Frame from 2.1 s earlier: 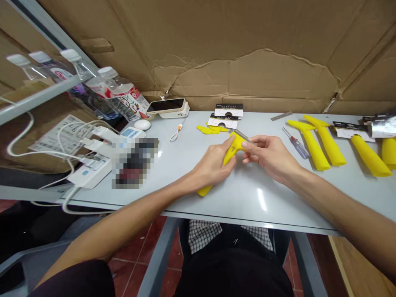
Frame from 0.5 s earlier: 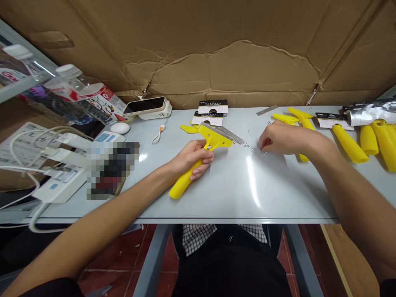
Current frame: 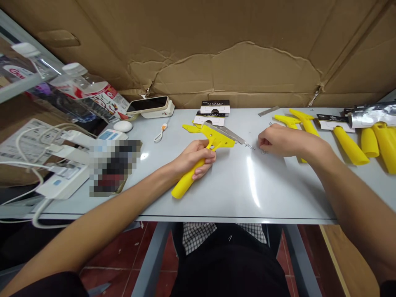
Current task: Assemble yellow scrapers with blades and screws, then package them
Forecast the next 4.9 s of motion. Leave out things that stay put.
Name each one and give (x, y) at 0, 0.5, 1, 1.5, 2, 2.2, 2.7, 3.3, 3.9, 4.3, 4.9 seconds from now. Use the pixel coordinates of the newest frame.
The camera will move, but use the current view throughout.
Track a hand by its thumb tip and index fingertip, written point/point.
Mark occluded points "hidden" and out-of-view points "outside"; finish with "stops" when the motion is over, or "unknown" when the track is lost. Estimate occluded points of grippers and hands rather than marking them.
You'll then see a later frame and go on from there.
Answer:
yellow scraper with blade: (200, 162) (200, 163) (199, 163) (201, 166) (200, 168) (200, 168) (202, 169) (202, 168) (202, 167) (202, 167) (201, 171)
small silver screw: hidden hidden hidden (236, 145) (231, 149) (231, 149) (231, 150) (231, 148) (230, 146) (228, 143) (230, 147)
left hand: (218, 155)/(208, 155) (218, 154)/(207, 158) (219, 155)/(206, 160) (223, 159)/(212, 158) (224, 161)/(211, 156) (224, 161)/(213, 157) (224, 164)/(216, 160) (224, 162)/(212, 159) (223, 161)/(214, 158) (220, 154)/(209, 160) (222, 157)/(211, 163)
right hand: (267, 149)/(268, 152) (261, 145)/(261, 150) (263, 146)/(261, 153) (240, 143)/(240, 148) (234, 148)/(234, 151) (235, 147)/(234, 151) (232, 150)/(235, 150) (233, 148)/(234, 150) (227, 149)/(232, 148) (229, 142)/(235, 134) (225, 148)/(229, 145)

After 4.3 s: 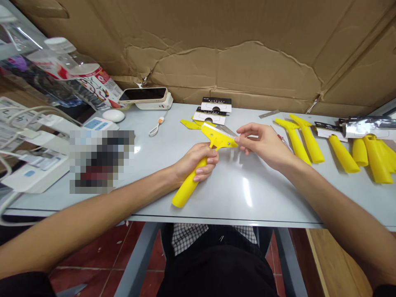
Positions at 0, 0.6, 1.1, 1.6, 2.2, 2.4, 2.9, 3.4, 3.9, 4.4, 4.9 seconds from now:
small clear-handled screwdriver: (282, 139) (282, 139) (282, 139) (282, 139) (282, 139) (280, 137) (278, 134) (251, 144) (249, 142) (245, 140) (245, 138)
small silver screw: (230, 144) (231, 147) (231, 148) (231, 149) (232, 151) (231, 148) (224, 139) (222, 140) stops
left hand: (221, 153)/(209, 159) (223, 158)/(211, 163) (223, 159)/(210, 167) (223, 162)/(210, 169) (223, 164)/(210, 170) (223, 160)/(209, 167) (218, 151)/(206, 157) (219, 153)/(209, 152) (220, 156)/(212, 153) stops
right hand: (231, 143)/(237, 134) (227, 148)/(230, 145) (228, 149)/(229, 146) (237, 134)/(239, 138) (226, 154)/(231, 151) (239, 145)/(239, 144) (277, 139)/(275, 135) (250, 147)/(244, 146) (251, 145)/(243, 142) (249, 141)/(240, 142) (249, 139)/(242, 140)

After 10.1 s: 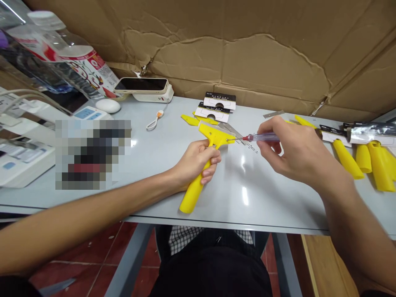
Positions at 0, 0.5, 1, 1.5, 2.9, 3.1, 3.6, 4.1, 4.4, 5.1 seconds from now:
small clear-handled screwdriver: (256, 138) (255, 139) (255, 140) (255, 139) (254, 139) (256, 140) (255, 142) (255, 141) (255, 143) (272, 131)
right hand: (259, 142)/(258, 136) (258, 142)/(262, 138) (258, 146)/(260, 136) (261, 144)/(257, 134) (259, 145)/(260, 138) (258, 140)/(265, 143) (257, 143)/(261, 141) (257, 142)/(259, 146) (259, 146)/(251, 145) (274, 137)/(268, 132)

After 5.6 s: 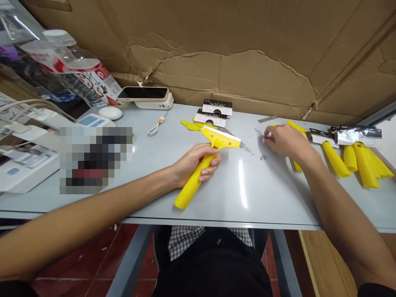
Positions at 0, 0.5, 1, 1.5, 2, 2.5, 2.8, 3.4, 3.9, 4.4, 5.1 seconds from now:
yellow scraper with blade: (203, 167) (212, 168) (209, 165) (205, 165) (205, 165) (205, 165) (206, 165) (207, 167) (207, 173) stops
small silver nut: hidden hidden hidden hidden hidden (250, 150) (248, 148) (240, 146) (231, 149) stops
left hand: (221, 150)/(213, 163) (223, 150)/(224, 141) (226, 148)/(219, 138) (226, 148)/(218, 139) (228, 150)/(220, 139) (228, 151)/(220, 139) (228, 152)/(221, 139) (232, 154)/(222, 142) (234, 162)/(222, 146) (234, 165)/(223, 147) (232, 156)/(228, 149)
right hand: (269, 141)/(267, 138) (268, 140)/(266, 137) (267, 140)/(266, 137) (263, 142)/(258, 144) (257, 153)/(253, 155) (257, 153)/(255, 157) (249, 150)/(250, 152) (240, 148)/(241, 151) (235, 149)/(234, 152) (235, 150)/(233, 153) (235, 150)/(234, 143)

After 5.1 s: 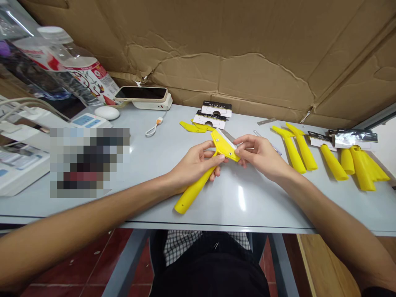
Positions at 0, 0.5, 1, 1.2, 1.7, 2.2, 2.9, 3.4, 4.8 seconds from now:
yellow scraper with blade: (206, 172) (206, 167) (202, 171) (200, 167) (203, 167) (203, 169) (208, 172) (211, 182) (210, 184)
small silver screw: hidden hidden hidden hidden hidden hidden (257, 158) (236, 156) (232, 156)
left hand: (232, 158)/(227, 151) (221, 161)/(226, 144) (218, 165)/(227, 153) (216, 159)/(227, 148) (222, 152)/(220, 144) (220, 148)/(217, 145) (228, 155)/(222, 152) (233, 162)/(227, 159) (233, 162)/(226, 161)
right hand: (234, 153)/(233, 146) (235, 151)/(235, 144) (233, 149)/(233, 145) (234, 143)/(232, 141) (266, 151)/(261, 153) (267, 159)/(264, 162) (259, 160)/(260, 163) (237, 156)/(235, 157) (230, 156)/(231, 155)

